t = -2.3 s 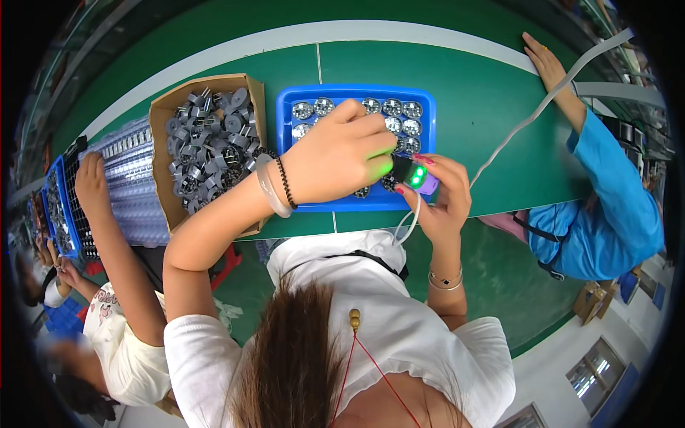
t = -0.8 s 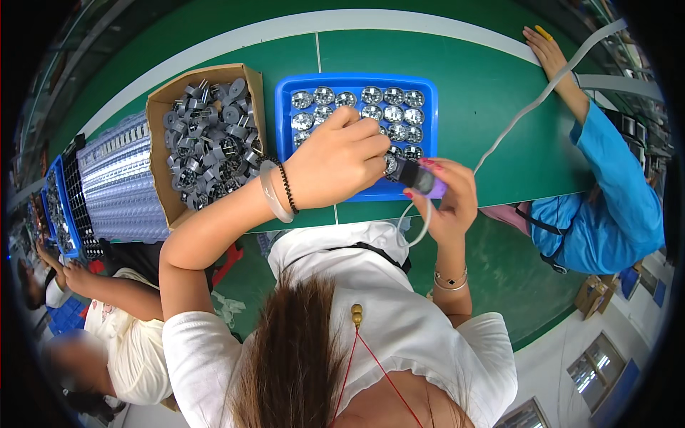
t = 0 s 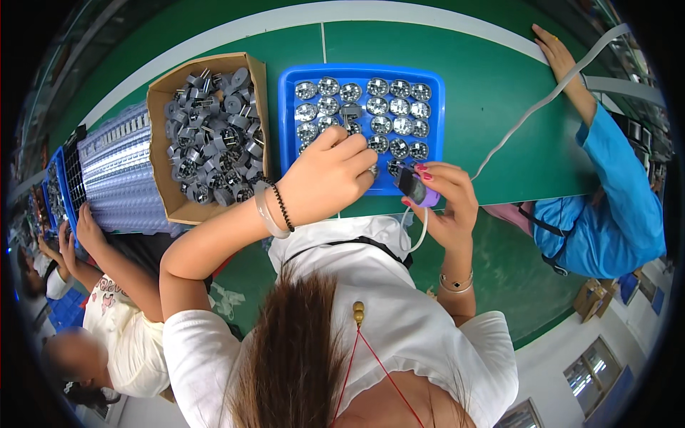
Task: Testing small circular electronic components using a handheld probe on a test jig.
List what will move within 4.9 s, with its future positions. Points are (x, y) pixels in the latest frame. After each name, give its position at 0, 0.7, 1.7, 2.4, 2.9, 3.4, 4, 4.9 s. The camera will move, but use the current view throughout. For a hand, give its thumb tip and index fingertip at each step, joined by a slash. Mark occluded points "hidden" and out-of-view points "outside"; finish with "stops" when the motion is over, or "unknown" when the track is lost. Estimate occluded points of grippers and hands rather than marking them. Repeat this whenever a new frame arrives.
purple and black test probe with white cable: (416, 188) (439, 182) (388, 179) (448, 172) (468, 174) (487, 172) (483, 171) (438, 173)
small round electronic component: hidden hidden (349, 169) (360, 173) (416, 162) (450, 157) (445, 157) hidden
left hand: (356, 187)/(356, 182) (365, 183)/(367, 173) (347, 184)/(349, 175) (357, 190)/(357, 182) (410, 178)/(430, 175) (450, 171)/(475, 125) (394, 220)/(397, 218) (357, 184)/(355, 174)
right hand: (403, 199)/(424, 175) (421, 195)/(458, 170) (375, 196)/(388, 167) (459, 190)/(486, 140) (479, 187)/(504, 149) (485, 182)/(512, 159) (473, 181)/(499, 157) (434, 187)/(457, 156)

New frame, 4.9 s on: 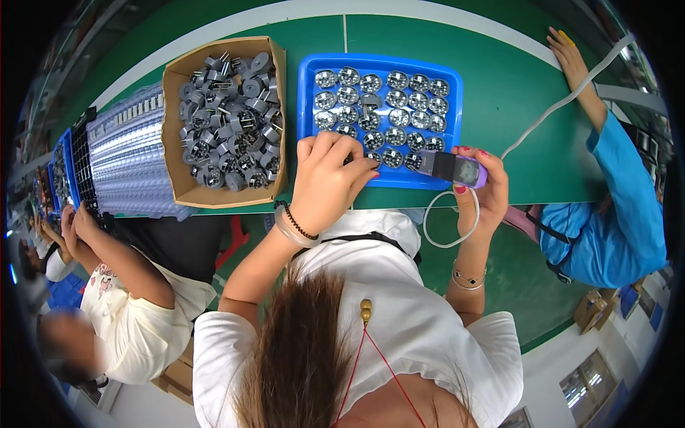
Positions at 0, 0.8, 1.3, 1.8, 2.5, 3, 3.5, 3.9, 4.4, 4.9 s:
purple and black test probe with white cable: (454, 168) (418, 167) (447, 155) (446, 151) (436, 147) (511, 151) (468, 161) (449, 148) (456, 149) (445, 144)
small round electronic component: (369, 121) (369, 121) (369, 121) hidden hidden hidden (434, 155) (401, 139) hidden hidden
left hand: (372, 176)/(370, 166) (377, 167)/(380, 160) (370, 158)/(368, 149) (370, 134)/(370, 127) (393, 150)/(392, 142) (379, 150)/(379, 144) (421, 166)/(425, 157) (391, 151)/(389, 144) (375, 138)/(373, 129) (368, 113)/(368, 102)
right hand: (449, 182)/(473, 152) (415, 181)/(420, 153) (446, 168)/(471, 140) (455, 148)/(450, 112) (417, 142)/(423, 131) (492, 132)/(506, 130) (446, 171)/(477, 138) (430, 162)/(460, 125) (436, 164)/(468, 129) (424, 160)/(451, 124)

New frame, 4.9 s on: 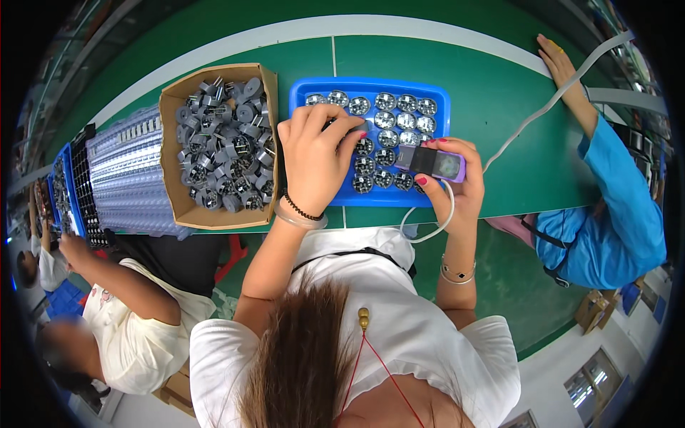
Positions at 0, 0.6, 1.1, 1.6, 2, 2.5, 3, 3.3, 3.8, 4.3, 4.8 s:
purple and black test probe with white cable: (432, 163) (432, 162) (433, 176) (440, 176) (470, 176) (429, 140) (405, 126) (418, 124) (434, 120) (415, 127) (436, 127)
small round electronic component: (360, 125) (367, 139) (379, 150) (402, 160) (407, 143) hidden hidden hidden hidden hidden hidden
small round electronic component: (359, 106) (359, 106) (359, 106) (359, 106) (359, 106) (359, 106) (359, 106) (359, 106) (360, 105) (380, 122) hidden
left hand: (358, 135)/(358, 124) (358, 135)/(363, 123) (371, 139)/(388, 133) (392, 178)/(401, 165) (394, 157)/(398, 137) (356, 136)/(357, 128) (362, 137)/(364, 129) (363, 138)/(364, 131) (358, 119)/(358, 108) (370, 135)/(373, 126) (346, 113)/(352, 97)
right hand: (413, 179)/(438, 143) (410, 178)/(438, 146) (406, 190)/(435, 160) (416, 194)/(445, 162) (451, 186)/(483, 162) (410, 156)/(431, 121) (392, 144)/(398, 107) (406, 141)/(424, 104) (417, 138)/(440, 101) (399, 145)/(411, 107) (419, 142)/(446, 109)

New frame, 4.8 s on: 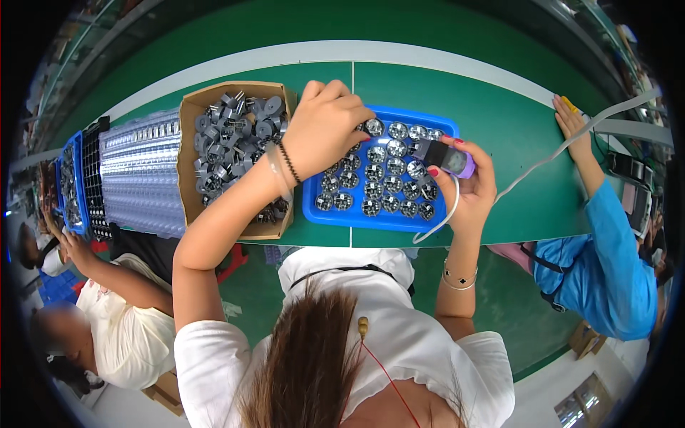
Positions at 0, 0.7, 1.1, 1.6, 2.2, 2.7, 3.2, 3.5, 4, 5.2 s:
purple and black test probe with white cable: (445, 157) (394, 149) (392, 140) (404, 133) (403, 157) (402, 160) (430, 151) (417, 176) (400, 186) (391, 207)
left hand: (361, 137)/(368, 122) (355, 134)/(355, 131) (350, 130)/(351, 126) (362, 144)/(365, 134) (339, 158)/(341, 150) (362, 164)/(365, 158) (355, 153)/(356, 150) (350, 156)/(354, 154) (350, 175)/(349, 170) (355, 202)/(349, 199)
right hand: (429, 171)/(456, 141) (377, 171)/(380, 129) (383, 163)/(383, 127) (390, 151)/(400, 114) (384, 172)/(407, 134) (384, 172)/(400, 140) (409, 166)/(442, 135) (398, 190)/(429, 157) (384, 196)/(402, 168) (373, 217)/(389, 192)

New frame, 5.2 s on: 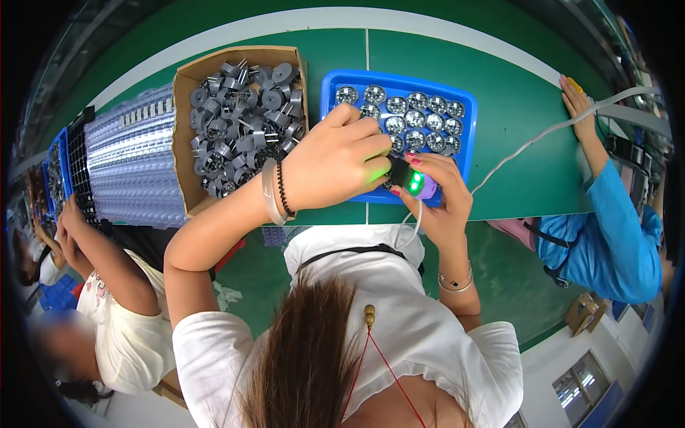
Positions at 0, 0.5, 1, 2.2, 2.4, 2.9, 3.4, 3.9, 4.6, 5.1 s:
purple and black test probe with white cable: (413, 180) (412, 197) (403, 201) (390, 193) (406, 184) (409, 180) (400, 178) (414, 166) (401, 158) (397, 160)
small round electronic component: hidden hidden hidden hidden hidden hidden (363, 167) (373, 149) hidden hidden
left hand: (374, 175)/(368, 172) (360, 183)/(358, 168) (357, 200)/(356, 194) (344, 199)/(346, 189) (334, 194)/(334, 187) (345, 169)/(342, 162) (344, 181)/(343, 173) (340, 153)/(337, 147) (347, 165)/(350, 157) (347, 164)/(349, 154)
right hand: (393, 190)/(413, 163) (397, 207)/(422, 182) (385, 208)/(403, 183) (374, 205)/(382, 176) (385, 203)/(403, 167) (389, 195)/(408, 162) (381, 194)/(400, 160) (396, 182)/(417, 148) (379, 175)/(397, 140) (383, 175)/(400, 143)

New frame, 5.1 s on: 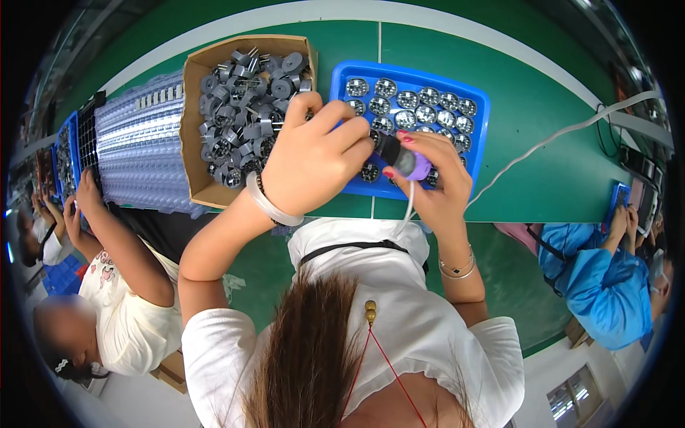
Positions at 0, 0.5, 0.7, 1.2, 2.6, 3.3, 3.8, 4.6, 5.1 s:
purple and black test probe with white cable: (404, 158) (429, 158) (427, 151) (414, 150) (471, 131) (548, 127) (593, 91) (577, 67) (566, 52)
blue plastic tray of round components: (407, 132) (407, 132) (407, 132) (407, 132) (407, 132) (414, 130) (429, 46) outside outside
orange test jig tray: hidden hidden hidden hidden (617, 78) (617, 78) (617, 78) (602, 61) (594, 62)
left hand: (354, 159)/(356, 149) (350, 139)/(345, 132) (348, 122)/(344, 115) (361, 143)/(362, 135) (343, 94)/(344, 87) (374, 195)/(414, 124) (390, 112)/(412, 22) (413, 13)/outside (416, 30)/outside
right hand: (389, 172)/(408, 142) (410, 170)/(438, 142) (406, 164)/(432, 134) (395, 162)/(416, 130) (452, 140)/(487, 118) (538, 117)/(552, 113) (588, 80)/(592, 83) (580, 66)/(588, 70) (564, 55)/(571, 54)

